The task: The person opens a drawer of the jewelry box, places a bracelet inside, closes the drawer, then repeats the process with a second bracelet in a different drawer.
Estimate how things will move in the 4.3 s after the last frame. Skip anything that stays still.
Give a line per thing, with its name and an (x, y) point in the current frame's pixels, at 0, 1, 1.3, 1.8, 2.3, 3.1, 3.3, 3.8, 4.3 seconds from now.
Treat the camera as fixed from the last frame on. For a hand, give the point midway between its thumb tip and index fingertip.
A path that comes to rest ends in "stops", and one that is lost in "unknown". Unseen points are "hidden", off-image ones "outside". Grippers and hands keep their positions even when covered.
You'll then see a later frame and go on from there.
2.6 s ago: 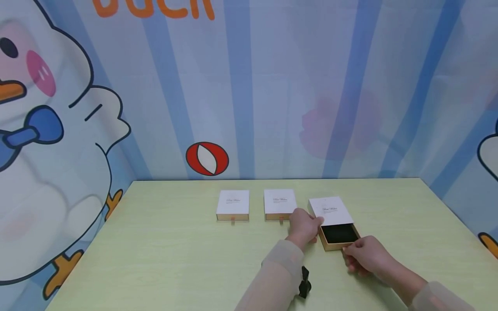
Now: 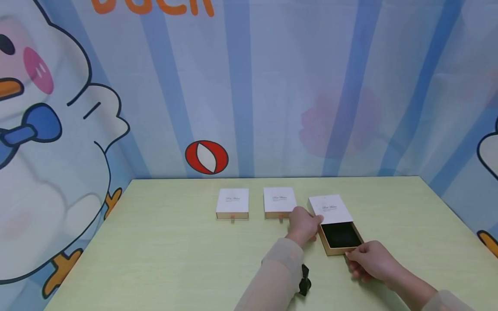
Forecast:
right hand: (339, 252) (340, 252) (341, 251) (344, 249) (353, 245) (365, 246) (368, 247) (371, 249) (371, 247)

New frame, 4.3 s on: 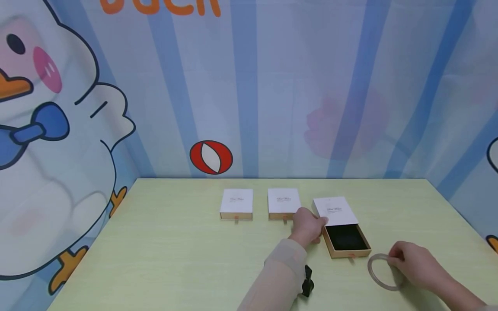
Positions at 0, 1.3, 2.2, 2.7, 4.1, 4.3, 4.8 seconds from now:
pale translucent bangle bracelet: (386, 271) (386, 268) (387, 265) (387, 261) (377, 253) (375, 252) (371, 250)
right hand: (377, 250) (377, 248) (377, 245) (377, 242) (369, 237) (368, 236) (365, 233)

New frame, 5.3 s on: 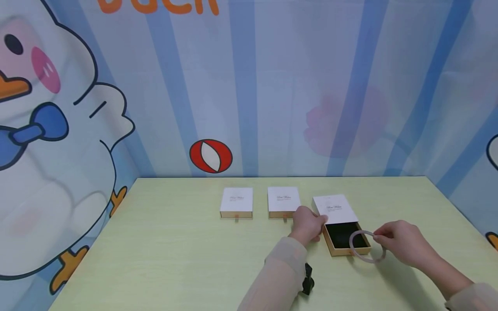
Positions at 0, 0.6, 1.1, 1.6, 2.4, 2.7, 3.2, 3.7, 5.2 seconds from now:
pale translucent bangle bracelet: (367, 246) (365, 244) (363, 244) (362, 243) (360, 243) (357, 242) (355, 240) (353, 239) (347, 236)
right hand: (363, 232) (362, 232) (361, 231) (361, 231) (359, 233) (357, 233) (356, 231) (354, 230) (350, 230)

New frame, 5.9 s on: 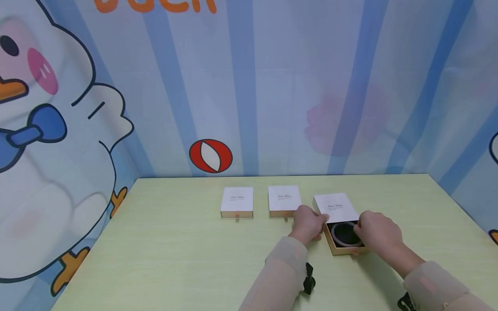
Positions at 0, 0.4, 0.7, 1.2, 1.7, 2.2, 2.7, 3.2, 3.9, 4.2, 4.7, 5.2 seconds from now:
right hand: (350, 226) (350, 227) (348, 227) (357, 224) (362, 233) (361, 235) (360, 240) (359, 239) (358, 237) (357, 235) (356, 233) (354, 230)

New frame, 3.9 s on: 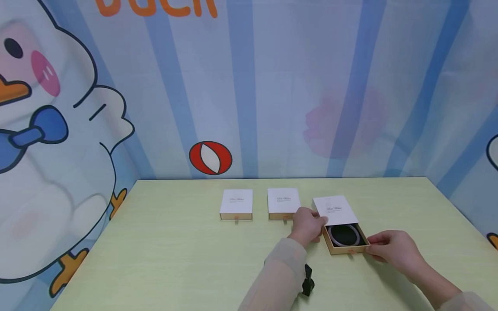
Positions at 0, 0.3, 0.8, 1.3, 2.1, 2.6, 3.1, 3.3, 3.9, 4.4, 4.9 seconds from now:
tan jewelry box drawer with black lining: (346, 238) (346, 237) (345, 235) (344, 234) (343, 232) (342, 231) (342, 230) (342, 230) (340, 229) stops
right hand: (357, 239) (356, 238) (355, 235) (353, 232) (353, 226) (352, 224) (352, 223) (351, 223) (347, 220) stops

